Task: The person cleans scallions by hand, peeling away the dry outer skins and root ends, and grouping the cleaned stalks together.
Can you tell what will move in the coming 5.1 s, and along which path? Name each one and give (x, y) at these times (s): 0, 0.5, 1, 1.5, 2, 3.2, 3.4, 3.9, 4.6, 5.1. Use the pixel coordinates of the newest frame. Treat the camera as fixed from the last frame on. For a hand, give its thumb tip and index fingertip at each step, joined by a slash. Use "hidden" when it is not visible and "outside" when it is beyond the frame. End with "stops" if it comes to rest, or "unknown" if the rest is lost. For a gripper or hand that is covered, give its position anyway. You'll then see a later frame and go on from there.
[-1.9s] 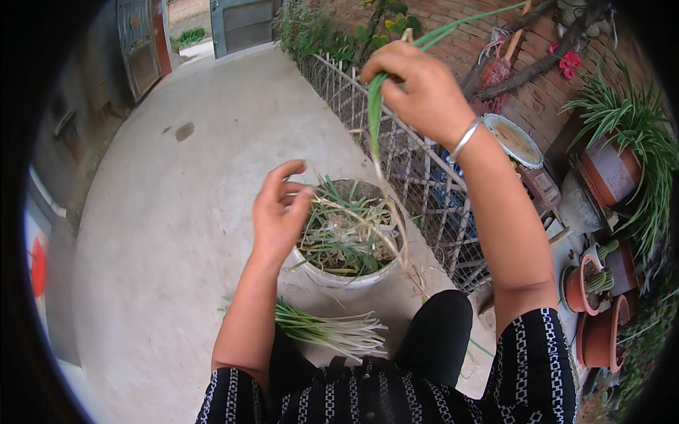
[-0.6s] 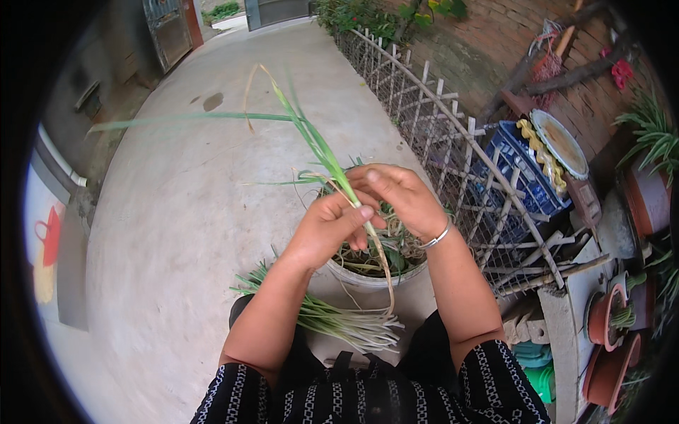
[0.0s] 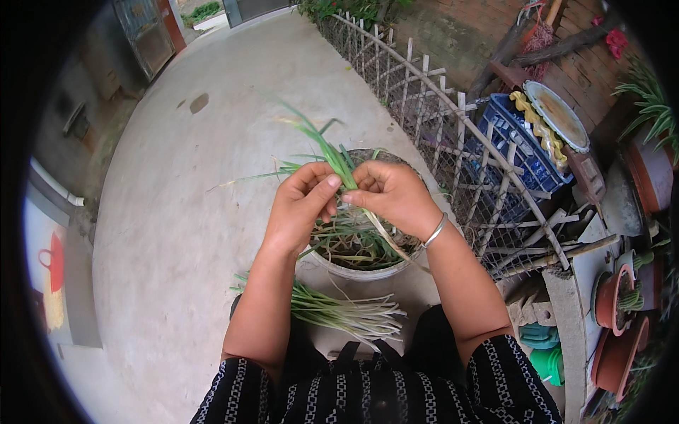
scallion with a dry leaf tip: (348, 182) (327, 180) (334, 168) (328, 182) (324, 176) (258, 208) (296, 200) (300, 196) (303, 193) (286, 177)
left hand: (336, 179)/(339, 178) (309, 169)/(309, 169) (324, 186)/(324, 178) (330, 186)/(331, 185) (318, 174)/(320, 168) (242, 176)/(253, 169) (283, 179)/(292, 172) (287, 180)/(298, 176) (298, 184)/(304, 179) (274, 166)/(280, 162)
right hand: (348, 199)/(355, 190) (351, 171)/(348, 172) (339, 180)/(346, 170) (343, 192)/(345, 185) (346, 174)/(351, 172) (342, 204)/(328, 193) (301, 226)/(303, 220) (312, 200)/(313, 211) (320, 188)/(315, 198) (343, 175)/(336, 186)

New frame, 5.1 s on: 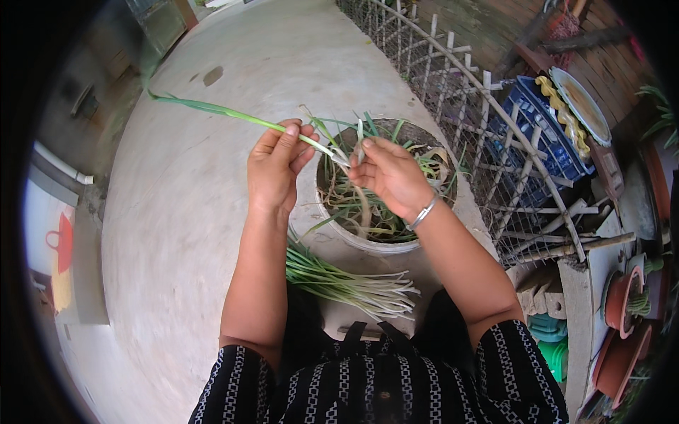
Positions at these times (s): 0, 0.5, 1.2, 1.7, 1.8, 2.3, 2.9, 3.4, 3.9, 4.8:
scallion with a dry leaf tip: (308, 140) (253, 135) (269, 138) (294, 143) (297, 144) (295, 144) (248, 128) (252, 138) (245, 158) (419, 206)
left hand: (295, 128)/(301, 124) (194, 140)/(200, 134) (220, 130)/(229, 124) (318, 142)/(322, 139) (322, 145)/(326, 141) (319, 144)/(323, 139) (228, 129)/(234, 127) (239, 133)/(247, 131) (222, 145)/(238, 135) (412, 251)/(409, 254)
right hand: (370, 141)/(361, 152) (437, 134)/(432, 146) (366, 153)/(365, 150) (350, 152)/(351, 160) (353, 151)/(354, 161) (357, 150)/(356, 158) (419, 130)/(418, 135) (366, 160)/(370, 157) (383, 188)/(385, 194) (457, 104)/(440, 105)

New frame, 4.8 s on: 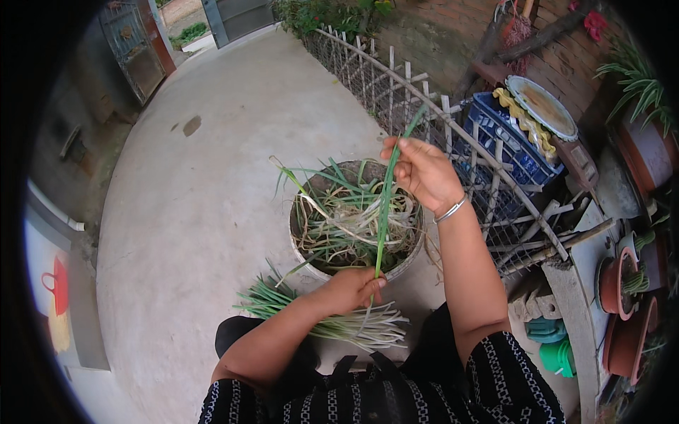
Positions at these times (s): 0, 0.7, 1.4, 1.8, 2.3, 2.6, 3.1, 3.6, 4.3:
scallion with a dry leaf tip: (381, 242) (321, 264) (326, 311) hidden hidden hidden hidden hidden hidden
scallion with long withered leaves: hidden hidden (356, 233) (324, 213) (288, 192) (305, 192) (314, 194) stops
left hand: (383, 283)/(382, 286) (321, 260)/(334, 269) (326, 299)/(328, 302) (303, 220)/(309, 223) (281, 184)/(290, 185) (301, 192)/(311, 187) (306, 190)/(318, 185) (301, 187)/(306, 187) (298, 186)/(304, 182)
right hand: (402, 140)/(387, 144) (400, 192)/(403, 172) (375, 216)/(377, 212) (337, 223)/(339, 219) (338, 227)/(336, 214) (316, 208)/(319, 191) (322, 187)/(326, 182) (323, 208)/(326, 199) (322, 194)/(327, 188)

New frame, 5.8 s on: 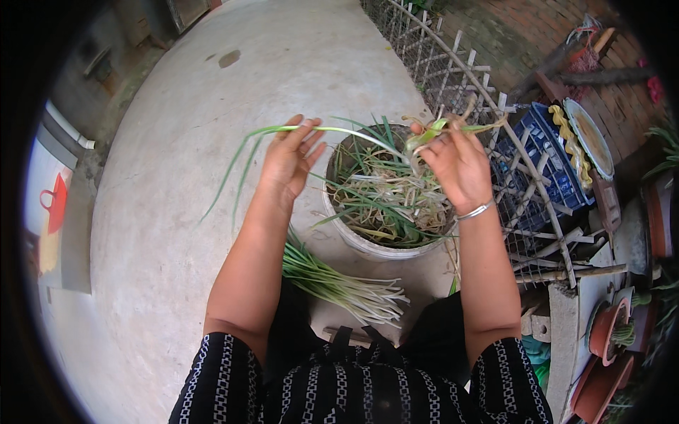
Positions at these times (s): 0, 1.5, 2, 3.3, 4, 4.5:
scallion with long withered leaves: (324, 129) (216, 128) (258, 125) (355, 142) (435, 225) (303, 211)
left hand: (303, 120)/(304, 117) (204, 121)/(204, 116) (239, 114)/(237, 109) (359, 152)/(369, 137) (422, 256)/(432, 250) (276, 170)/(291, 160)
right hand: (456, 123)/(447, 121) (430, 163)/(424, 150) (371, 168)/(370, 166) (425, 143)/(415, 145) (510, 119)/(499, 118) (458, 176)/(465, 160)

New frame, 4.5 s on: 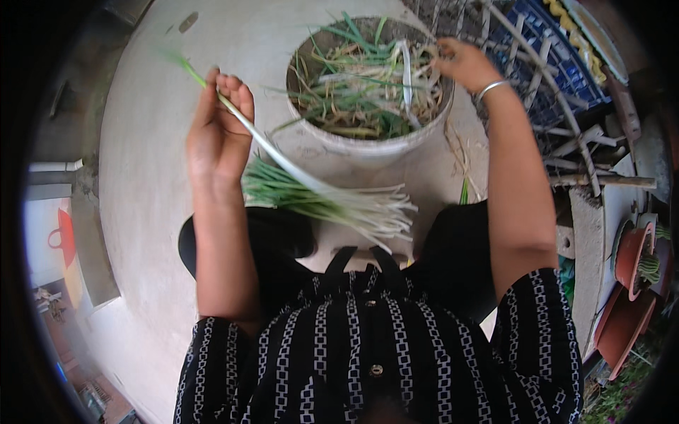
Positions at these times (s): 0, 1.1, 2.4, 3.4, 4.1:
scallion with long withered leaves: (249, 127) (301, 217) hidden hidden hidden
scallion with two long green leaves: (465, 175) (460, 168) (205, 27) (205, 28) (204, 34)
left hand: (209, 96)/(221, 80) (270, 186)/(269, 182) (201, 36)/(210, 28) (173, 49)/(177, 39) (170, 45)/(173, 31)
right hand: (436, 56)/(441, 39) (460, 166)/(462, 164) outside (395, 15)/(402, 14) (270, 23)/(266, 8)

